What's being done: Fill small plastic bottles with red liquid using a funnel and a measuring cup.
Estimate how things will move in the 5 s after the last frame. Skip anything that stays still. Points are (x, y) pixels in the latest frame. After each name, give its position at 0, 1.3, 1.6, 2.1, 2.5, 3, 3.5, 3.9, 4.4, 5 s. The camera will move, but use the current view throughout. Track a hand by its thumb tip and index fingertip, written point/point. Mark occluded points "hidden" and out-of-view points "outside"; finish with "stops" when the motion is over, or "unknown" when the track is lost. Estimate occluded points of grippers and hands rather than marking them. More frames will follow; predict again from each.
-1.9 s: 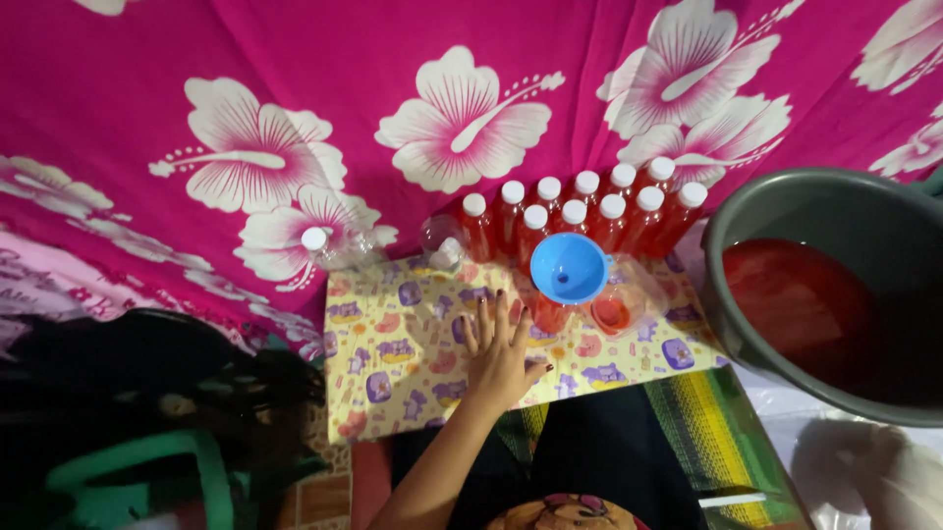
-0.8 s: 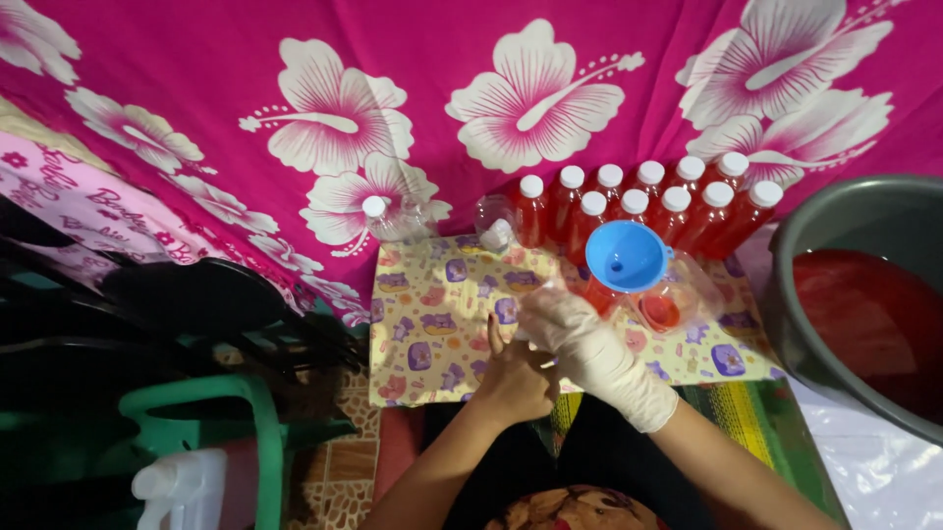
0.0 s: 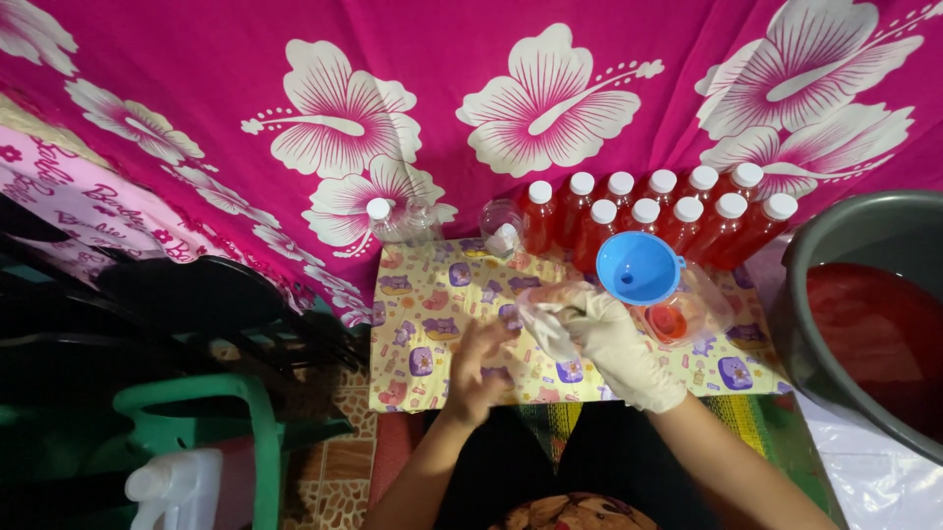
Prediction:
crumpled white tissue: (547, 327) (544, 314) (549, 324) (561, 331) (559, 313) (543, 318) (539, 335) (519, 314) (545, 313) (569, 314)
left hand: (508, 373)/(514, 334) (432, 311)/(478, 270) (463, 326)/(485, 279) (568, 369)/(541, 286) (550, 366)/(548, 299) (561, 421)/(558, 385) (532, 389)/(547, 371) (495, 325)/(482, 272) (544, 393)/(563, 346) (531, 375)/(543, 330)
right hand: (556, 330)/(541, 318) (546, 320)/(544, 312) (540, 321)/(542, 318) (544, 326)/(544, 320) (555, 330)/(554, 322) (562, 326)/(559, 316) (561, 324)/(557, 320) (572, 352)/(561, 358) (563, 331)/(569, 316) (574, 319)/(572, 304)

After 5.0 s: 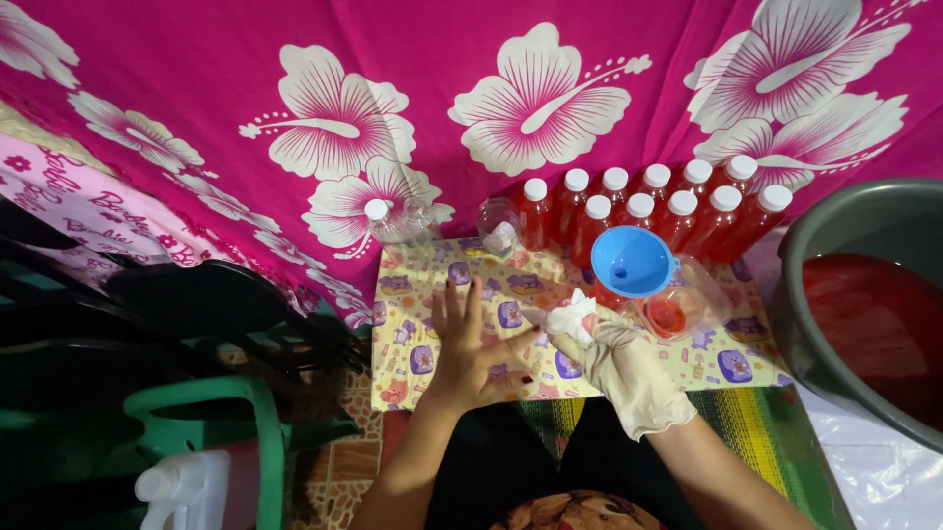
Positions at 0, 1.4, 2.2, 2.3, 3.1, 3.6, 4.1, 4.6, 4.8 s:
crumpled white tissue: (570, 318) (509, 322) (553, 284) (556, 283) (512, 285) (572, 336) (471, 306) (479, 302) (471, 299)
left hand: (533, 381)/(543, 335) (508, 331)/(510, 312) (545, 298)/(549, 272) (546, 299)/(554, 277) (501, 296)/(518, 288) (560, 351)/(574, 346) (470, 319)/(475, 313) (493, 328)/(496, 312) (478, 324)/(485, 311)
right hand: (575, 324)/(573, 308) (595, 368)/(581, 357) (642, 372)/(628, 364) (642, 371)/(622, 359) (657, 369)/(639, 363) (673, 353)/(658, 357) (709, 342)/(695, 341) (751, 326)/(736, 309) (803, 318)/(786, 299)

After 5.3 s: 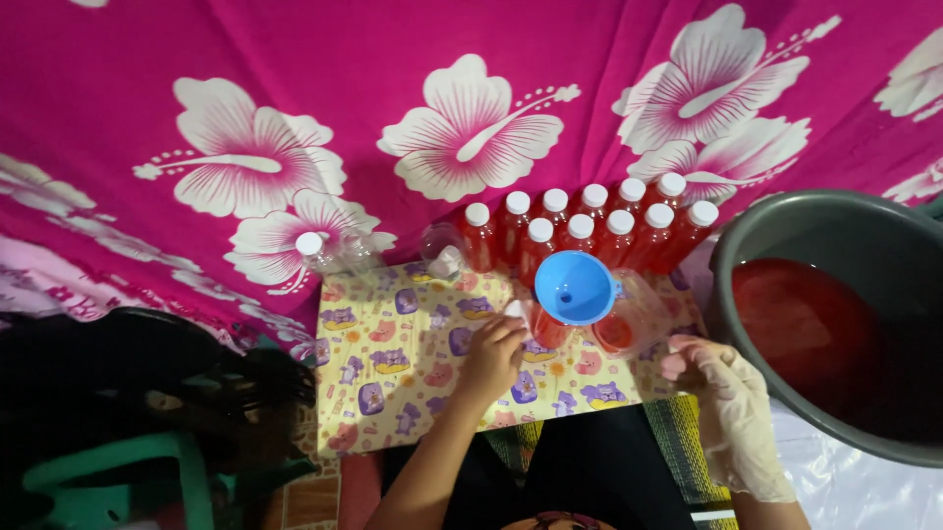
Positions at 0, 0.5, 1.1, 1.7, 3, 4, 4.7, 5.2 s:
crumpled white tissue: (516, 312) (480, 312) (484, 307) (484, 307) (484, 307) (481, 324) (483, 321) (486, 314)
clear plastic measuring cup: (617, 328) (617, 328) (617, 328) (619, 311) (661, 286) (654, 303) (673, 275) (648, 178)
left hand: (521, 345)/(530, 332) (484, 336)/(485, 310) (500, 343)/(498, 320) (501, 344)/(499, 322) (496, 344)/(494, 320) (487, 365)/(490, 341) (491, 361)/(492, 340) (497, 350)/(494, 328)
right hand: (696, 347)/(685, 358) (687, 346)/(682, 339) (622, 331)/(637, 343) (639, 306)/(652, 306) (699, 285)/(694, 307) (688, 303)/(688, 323) (713, 266)/(710, 293) (701, 160)/(684, 195)

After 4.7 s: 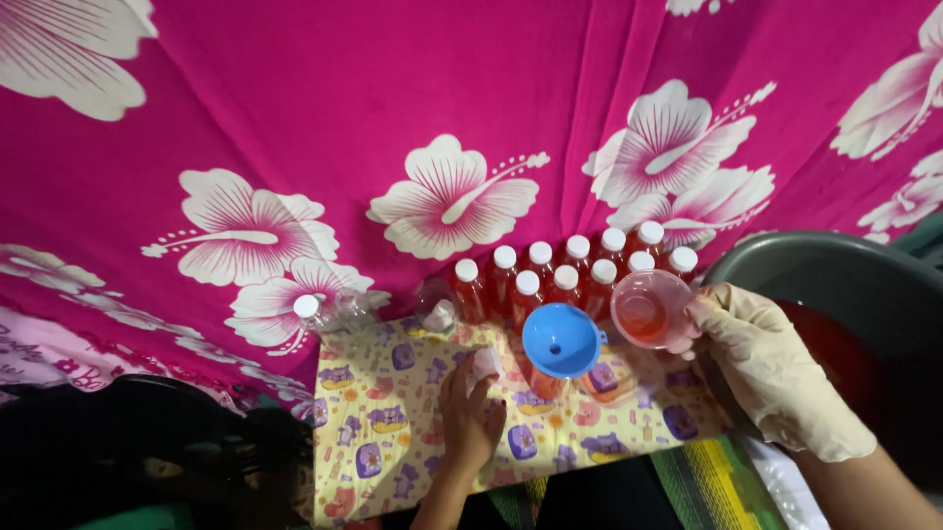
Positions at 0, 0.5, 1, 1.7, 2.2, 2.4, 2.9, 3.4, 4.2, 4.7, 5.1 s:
clear plastic measuring cup: (653, 309) (614, 226) (590, 255) (588, 262) (587, 260) (588, 259) (588, 255) (589, 252) stops
right hand: (692, 300)/(692, 324) (664, 207)/(652, 238) (639, 241)/(633, 266) (635, 249)/(635, 273) (630, 246)/(636, 271) (629, 248)/(639, 273) (631, 246)/(637, 271) (633, 245)/(654, 269) (634, 243)/(666, 270) (633, 241)/(666, 270) (626, 240)/(650, 267)

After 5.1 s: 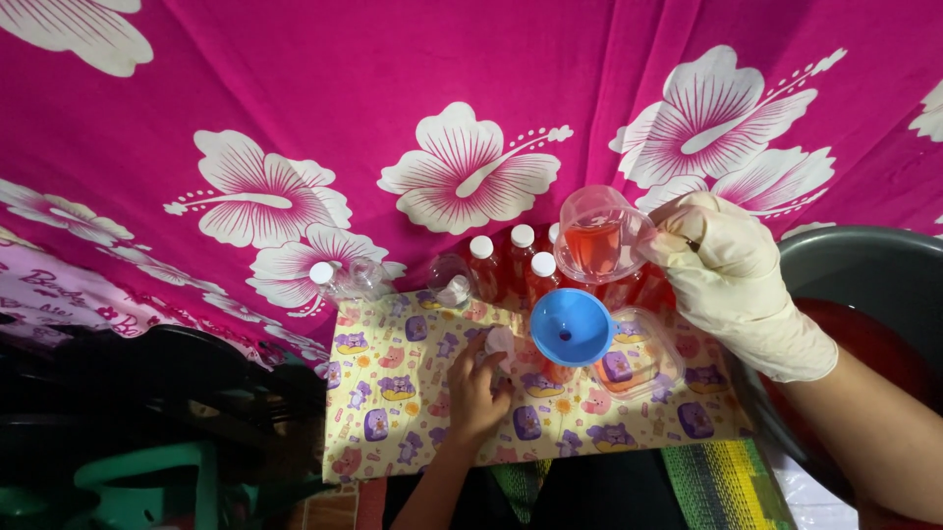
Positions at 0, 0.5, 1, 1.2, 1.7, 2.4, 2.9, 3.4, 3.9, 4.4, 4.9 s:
crumpled white tissue: (500, 342) (500, 342) (500, 340) (500, 341) (499, 341) (498, 340) (498, 350) (464, 357) (464, 357) hidden hidden
clear plastic measuring cup: (603, 234) (598, 236) (593, 236) (590, 238) (590, 236) (591, 234) (590, 239) (577, 237) (576, 236) (584, 232) (582, 232)
left hand: (504, 382)/(503, 355) (505, 381)/(504, 356) (505, 381)/(503, 354) (506, 383)/(503, 355) (504, 380)/(503, 354) (504, 380)/(503, 355) (510, 371)/(500, 331) (568, 360)/(508, 269) (562, 355)/(507, 257) stops
right hand: (645, 230)/(670, 261) (641, 237)/(676, 268) (638, 237)/(670, 268) (635, 240)/(648, 267) (634, 241)/(649, 266) (636, 241)/(665, 272) (634, 242)/(656, 268) (615, 235)/(633, 265) (615, 234)/(639, 260) (628, 230)/(649, 259) (624, 228)/(640, 264)

